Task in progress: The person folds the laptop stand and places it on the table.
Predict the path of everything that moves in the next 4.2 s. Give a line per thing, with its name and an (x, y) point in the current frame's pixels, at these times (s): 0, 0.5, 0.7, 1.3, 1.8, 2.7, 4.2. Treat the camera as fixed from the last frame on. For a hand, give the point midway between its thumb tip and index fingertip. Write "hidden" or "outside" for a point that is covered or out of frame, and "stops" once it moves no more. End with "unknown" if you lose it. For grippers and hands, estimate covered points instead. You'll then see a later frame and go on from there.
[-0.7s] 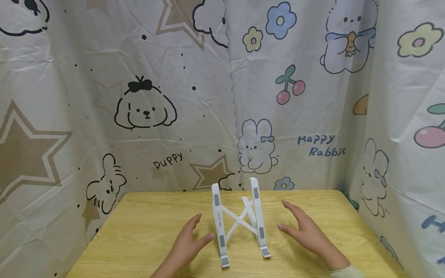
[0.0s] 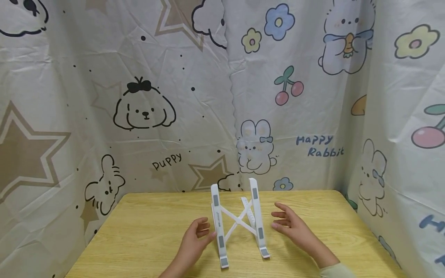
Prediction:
left hand: (212, 223) (215, 224) (216, 225) (218, 226) (220, 223) (221, 224) (230, 222)
right hand: (272, 210) (266, 214) (263, 217) (260, 220) (262, 225) (260, 225) (253, 225)

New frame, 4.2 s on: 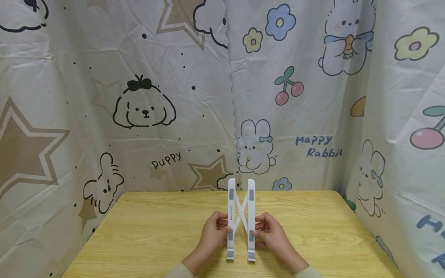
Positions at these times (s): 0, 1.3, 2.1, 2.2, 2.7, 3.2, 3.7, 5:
white folding laptop stand: (241, 217) (242, 219) (243, 219) (243, 220) (243, 220) (246, 219) (250, 219) (256, 221)
left hand: (229, 221) (236, 221) (236, 234) (236, 241) (235, 246) (234, 245) (234, 243) (240, 249)
right hand: (252, 224) (247, 223) (254, 205) (255, 191) (244, 182) (249, 183) (256, 184) (263, 188)

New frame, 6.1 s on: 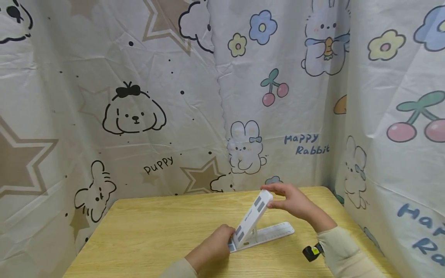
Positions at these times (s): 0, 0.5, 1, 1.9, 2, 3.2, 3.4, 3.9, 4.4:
left hand: (230, 238) (254, 206) (267, 195) (269, 197) (269, 195) (265, 191) (265, 191) (264, 192) (262, 193)
right hand: (262, 195) (273, 203) (276, 219) (277, 230) (277, 231) (284, 242) (283, 243) (280, 247) (274, 250)

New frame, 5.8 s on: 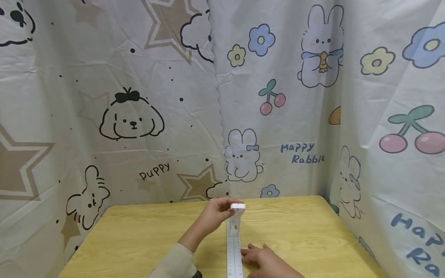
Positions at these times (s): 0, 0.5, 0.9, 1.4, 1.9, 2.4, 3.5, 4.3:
left hand: (238, 205) (234, 206) (225, 220) (228, 227) (227, 227) (228, 227) (230, 222) (229, 220)
right hand: (242, 266) (244, 234) (239, 228) (238, 231) (238, 230) (240, 227) (238, 224) (239, 220)

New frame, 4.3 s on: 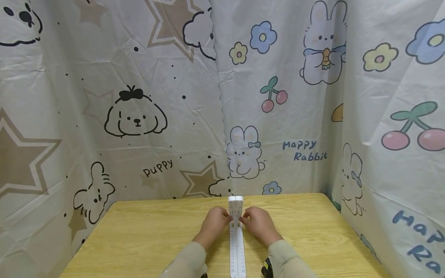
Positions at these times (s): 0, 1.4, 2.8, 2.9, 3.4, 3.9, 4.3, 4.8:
white folding laptop stand: (236, 226) (237, 230) (237, 236) (237, 237) (237, 240) stops
left hand: (230, 216) (234, 214) (234, 229) (234, 231) (233, 233) stops
right hand: (241, 217) (239, 214) (238, 227) stops

